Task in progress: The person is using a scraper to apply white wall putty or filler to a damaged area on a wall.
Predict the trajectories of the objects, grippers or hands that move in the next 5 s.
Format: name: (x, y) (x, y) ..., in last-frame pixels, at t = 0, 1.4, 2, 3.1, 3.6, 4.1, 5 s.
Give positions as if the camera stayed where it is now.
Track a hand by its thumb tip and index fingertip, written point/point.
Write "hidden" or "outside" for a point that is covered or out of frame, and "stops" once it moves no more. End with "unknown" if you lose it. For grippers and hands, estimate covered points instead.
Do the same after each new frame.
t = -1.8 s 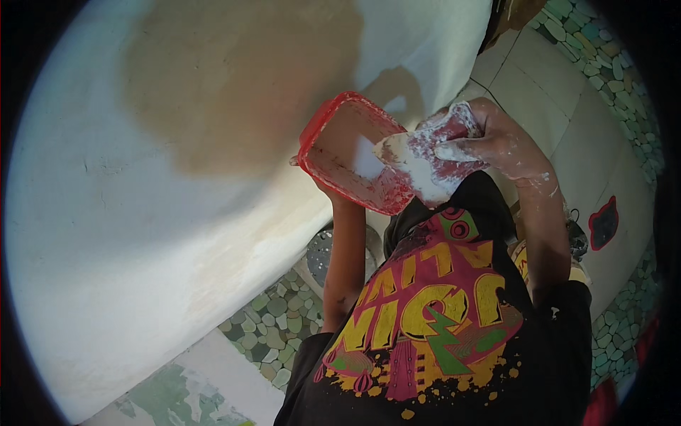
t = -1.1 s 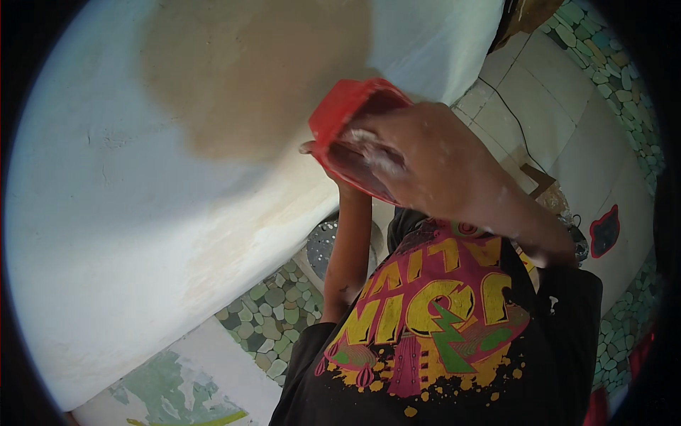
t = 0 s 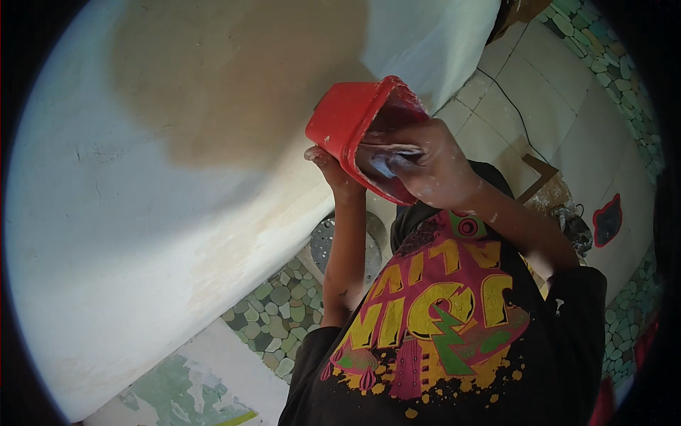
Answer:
red plastic putty tub: (365, 135) (370, 185) (378, 179) (389, 168) (393, 166) (391, 166) (401, 158)
putty-covered red scraper: (387, 151) outside outside outside outside outside outside
left hand: (298, 157)/(326, 113) (320, 190)/(340, 159) (329, 181)/(350, 155) (339, 162)/(362, 139) (339, 158)/(367, 136) (342, 161)/(362, 139) (349, 147)/(377, 127)
right hand: (390, 160)/(366, 146) (454, 29)/outside outside outside outside outside (419, 5)/outside

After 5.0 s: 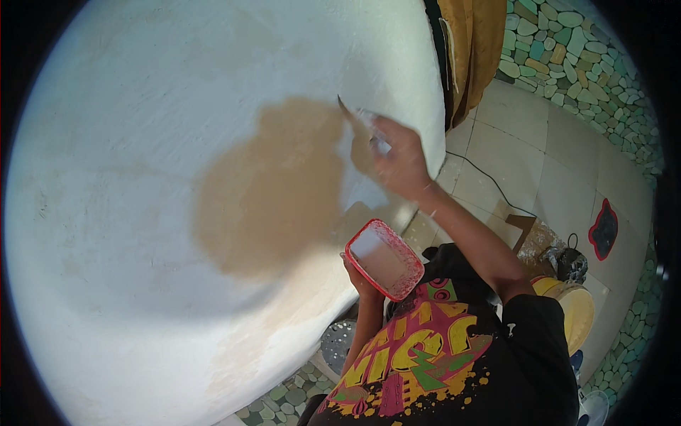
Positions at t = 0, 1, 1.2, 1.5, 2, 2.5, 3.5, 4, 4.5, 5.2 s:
putty-covered red scraper: (365, 121) (371, 75) (391, 91) (373, 91) (381, 74) (370, 90) (377, 93) (387, 70) (373, 85) (378, 81)
right hand: (369, 138)/(363, 116) (390, 96)/(377, 72) (398, 115)/(383, 92) (387, 116)/(372, 99) (385, 98)/(379, 73) (381, 108)/(365, 83) (388, 111)/(374, 86) (390, 106)/(380, 78) (375, 122)/(364, 101) (384, 110)/(371, 81)

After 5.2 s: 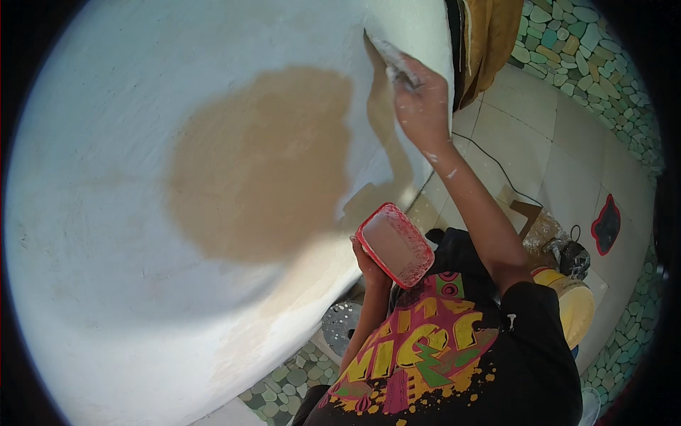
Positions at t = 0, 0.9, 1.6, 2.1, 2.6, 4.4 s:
putty-covered red scraper: (392, 59) (378, 95) (351, 76) (357, 83) (372, 118) (348, 134)
right hand: (397, 91)/(384, 59) (398, 87)/(380, 74) (348, 101)/(348, 75) (345, 114)/(348, 75) (373, 137)/(365, 116) (377, 144)/(341, 111)

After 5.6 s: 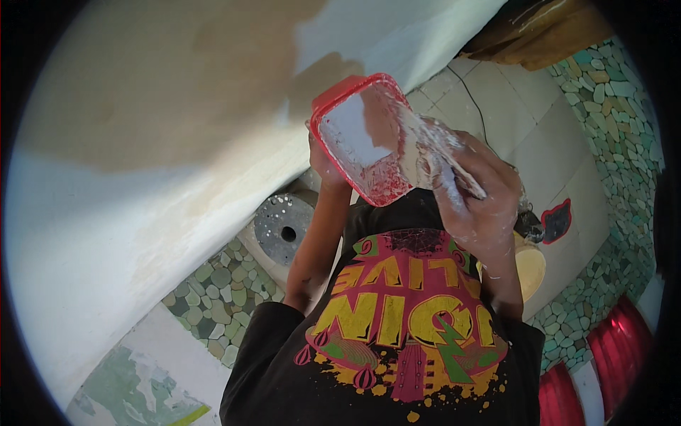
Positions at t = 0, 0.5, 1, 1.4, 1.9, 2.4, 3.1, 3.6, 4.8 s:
red plastic putty tub: (365, 138) (361, 147) (361, 138) (355, 133) (340, 147) (376, 120) (412, 100) stops
putty-covered red scraper: (433, 152) (364, 163) (360, 149) (406, 164) (459, 95) outside outside outside outside
left hand: (307, 124)/(342, 95) (301, 140)/(342, 111) (310, 132)/(345, 108) (311, 114)/(347, 97) (303, 133)/(326, 115) (335, 103)/(361, 93) (375, 84)/(395, 79) (380, 78)/(400, 74) (377, 70)/(409, 68)
right hand: (441, 165)/(437, 133) (367, 174)/(359, 147) (359, 163)/(352, 141) (420, 166)/(420, 143) (464, 104)/(455, 90) outside outside (466, 4)/outside outside

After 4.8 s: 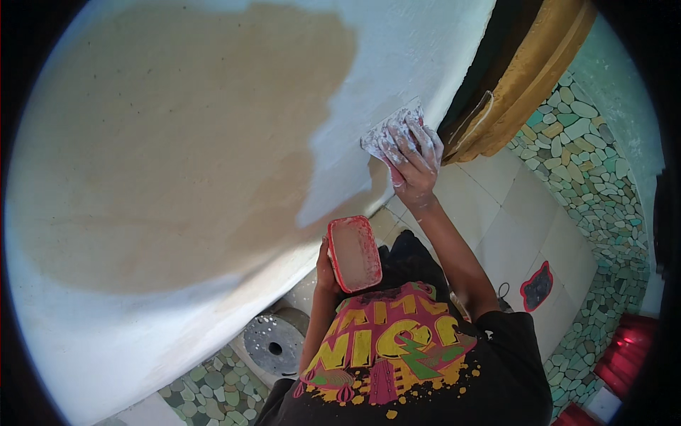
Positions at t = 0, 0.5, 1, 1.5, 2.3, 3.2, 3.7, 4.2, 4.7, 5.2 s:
red plastic putty tub: (354, 253) (353, 252) (354, 252) (353, 249) (354, 246) (352, 252) (349, 256) (347, 257) (345, 256) (339, 256)
putty-covered red scraper: (393, 137) (385, 159) (368, 165) (402, 136) (414, 150) (339, 195) (329, 211) (356, 148) (389, 187) (394, 232)
left hand: (325, 236)/(353, 227) (325, 238)/(350, 227) (326, 237)/(351, 226) (324, 236)/(347, 224) (324, 234)/(348, 225) (317, 238)/(342, 223) (317, 242)/(337, 224) (314, 248)/(336, 231) (306, 252)/(330, 229) (284, 265)/(307, 227)
right hand: (386, 159)/(384, 146) (389, 173)/(384, 152) (385, 178)/(374, 157) (411, 155)/(404, 133) (415, 171)/(407, 153) (360, 208)/(347, 188) (351, 233)/(333, 215) (356, 179)/(342, 164) (397, 204)/(391, 183) (409, 246)/(401, 228)

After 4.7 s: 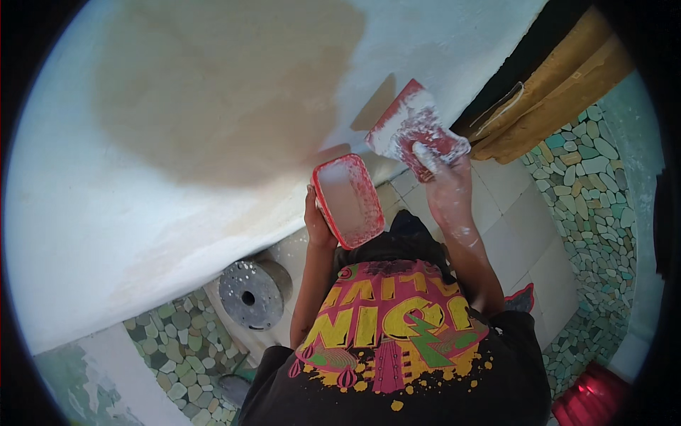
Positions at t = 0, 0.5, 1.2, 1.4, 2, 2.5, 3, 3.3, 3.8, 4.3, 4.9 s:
red plastic putty tub: (348, 200) (345, 192) (344, 179) (350, 172) (353, 170) (351, 176) (360, 184) (350, 184) (351, 185) (334, 187) (340, 185)
putty-covered red scraper: (414, 131) (411, 170) (368, 187) (348, 184) (352, 169) (344, 180) (366, 193) (360, 191) (353, 190) (372, 179) (371, 192)
left hand: (309, 186)/(339, 170) (286, 186)/(319, 156) (274, 192)/(314, 148) (283, 186)/(333, 137) (290, 180)/(332, 140) (296, 168)/(329, 145) (304, 196)/(339, 168) (312, 191)/(340, 170) (312, 186)/(337, 168) (327, 189)/(337, 176) (318, 188)/(331, 170)
right hand: (418, 150)/(416, 128) (423, 188)/(419, 169) (380, 200)/(361, 172) (365, 187)/(343, 163) (361, 175)/(345, 155) (355, 189)/(342, 168) (372, 205)/(361, 183) (371, 202)/(363, 180) (362, 201)/(348, 179) (388, 196)/(381, 174) (383, 210)/(378, 198)

